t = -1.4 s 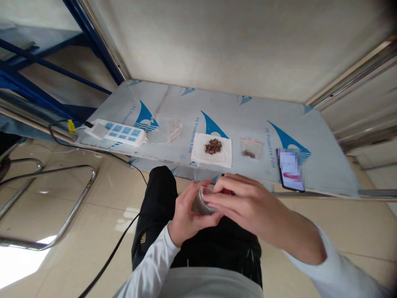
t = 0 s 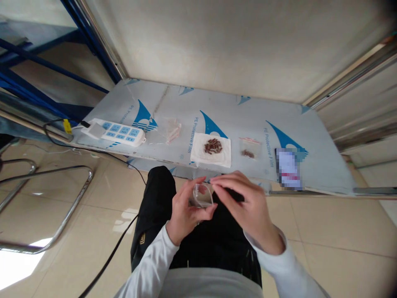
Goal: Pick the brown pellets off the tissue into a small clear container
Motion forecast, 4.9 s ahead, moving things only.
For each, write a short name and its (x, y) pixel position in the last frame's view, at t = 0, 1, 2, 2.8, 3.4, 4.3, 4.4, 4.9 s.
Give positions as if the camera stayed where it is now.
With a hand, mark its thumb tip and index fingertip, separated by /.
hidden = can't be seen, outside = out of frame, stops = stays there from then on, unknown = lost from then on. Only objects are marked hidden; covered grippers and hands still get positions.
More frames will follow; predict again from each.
small clear zip bag: (202, 195) (198, 193) (203, 197) (197, 197) (193, 196) (204, 200) (206, 200) (219, 204)
left hand: (217, 205)/(205, 180) (211, 198)/(200, 177) (220, 207)/(209, 180) (211, 202)/(200, 178) (206, 199)/(196, 177) (223, 216)/(205, 177) (223, 223)/(203, 176) (214, 198)/(215, 192)
right hand: (217, 184)/(212, 181) (220, 152)/(218, 150) (216, 202)/(205, 203) (219, 162)/(216, 159) (214, 151)/(212, 151) (211, 211)/(208, 209) (225, 202)/(221, 203) (236, 202)/(228, 202)

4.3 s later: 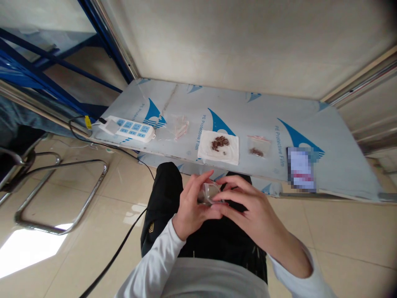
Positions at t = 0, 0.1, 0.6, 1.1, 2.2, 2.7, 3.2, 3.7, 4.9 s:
small clear zip bag: (210, 194) (212, 193) (224, 197) (218, 227) (220, 228) (232, 230) (224, 216) (217, 202) (259, 148)
left hand: (228, 210)/(211, 172) (228, 217)/(209, 170) (219, 192)/(221, 187) (211, 228)/(214, 225) (213, 225)/(217, 227) (224, 227)/(225, 231) (225, 199)/(227, 204) (220, 184)/(223, 190) (180, 134)/(180, 133)
right hand: (216, 204)/(213, 202) (230, 195)/(226, 196) (241, 196)/(233, 196) (229, 235)/(224, 235) (222, 227)/(220, 225) (243, 229)/(232, 227) (226, 198)/(220, 201) (235, 185)/(218, 187) (254, 159)/(255, 151)

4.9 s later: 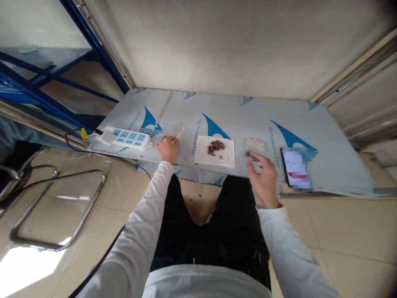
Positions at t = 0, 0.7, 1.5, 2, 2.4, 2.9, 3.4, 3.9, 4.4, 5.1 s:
small clear zip bag: (173, 134) (199, 179) (211, 214) (203, 205) (201, 197) (205, 193) (204, 194) (199, 190) (204, 188) (196, 190)
left hand: (177, 141)/(176, 139) (209, 192)/(205, 197) (215, 216)/(220, 194) (209, 203)/(206, 189) (207, 198)/(203, 182) (208, 197)/(209, 182) (217, 195)/(208, 177) (211, 194)/(201, 179) (219, 194)/(208, 177) (209, 193)/(198, 180)
right hand: (250, 162)/(250, 154) (204, 184)/(200, 184) (216, 208)/(210, 206) (222, 158)/(222, 158) (219, 166)/(219, 166) (208, 197)/(202, 196) (210, 188)/(203, 187) (213, 155)/(212, 156) (213, 190)/(205, 188) (208, 155)/(209, 154)

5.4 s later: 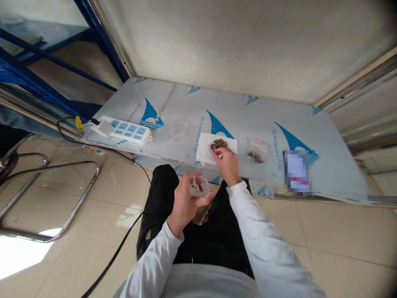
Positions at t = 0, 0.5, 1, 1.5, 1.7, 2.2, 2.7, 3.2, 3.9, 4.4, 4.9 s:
small clear zip bag: (199, 186) (208, 192) (205, 190) (202, 188) (203, 188) (201, 185) (210, 190) (208, 195) (211, 196) (232, 204) (235, 210)
left hand: (211, 190)/(201, 176) (222, 197)/(211, 180) (216, 194)/(205, 178) (215, 192)/(204, 178) (214, 192)/(204, 178) (212, 191)/(202, 176) (223, 196)/(211, 179) (220, 197)/(212, 181) (225, 206)/(209, 178) (219, 197)/(220, 189) (217, 199)/(221, 198)
right hand: (214, 153)/(214, 153) (214, 194)/(206, 190) (217, 151)/(218, 149) (216, 151)/(215, 150) (217, 152)/(215, 150) (220, 150)/(218, 148) (221, 193)/(210, 192) (215, 195)/(206, 192) (226, 197)/(219, 198) (248, 204)/(241, 208) (226, 201)/(223, 199)

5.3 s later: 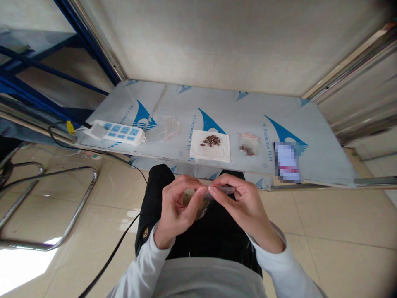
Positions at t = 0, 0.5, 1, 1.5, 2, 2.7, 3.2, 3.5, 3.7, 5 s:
small clear zip bag: (211, 193) (211, 187) (214, 183) (219, 188) (249, 144) stops
small clear zip bag: hidden hidden hidden hidden hidden (164, 131) (194, 164) (201, 171) (209, 184) (191, 185)
left hand: (205, 191)/(207, 192) (201, 186)/(204, 187) (203, 182)/(204, 185) (210, 185)/(215, 186) (184, 169)/(187, 168) (163, 135)/(164, 133) (200, 170)/(198, 172) (214, 195)/(203, 175) (216, 195)/(214, 165) (198, 188)/(194, 172)
right hand: (210, 189)/(209, 191) (224, 185)/(221, 185) (223, 188)/(221, 171) (228, 183)/(219, 183) (255, 133)/(257, 131) (237, 158)/(237, 150) (200, 166)/(195, 165) (213, 180)/(209, 179) (213, 185)/(208, 183) (211, 145)/(211, 147)

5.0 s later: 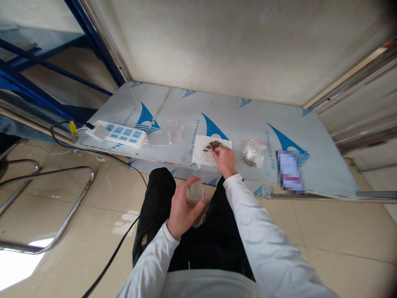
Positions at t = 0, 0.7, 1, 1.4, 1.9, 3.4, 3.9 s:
left hand: (201, 196)/(197, 179) (205, 191)/(202, 173) (200, 190)/(197, 174) (203, 188)/(199, 172) (206, 190)/(204, 173) (203, 191)/(201, 174) (200, 190)/(198, 173)
right hand: (214, 151)/(213, 153) (216, 163)/(212, 161) (221, 162)/(219, 162) (219, 159)/(218, 160) (206, 185)/(200, 182) (223, 151)/(222, 148) (223, 149)/(220, 149)

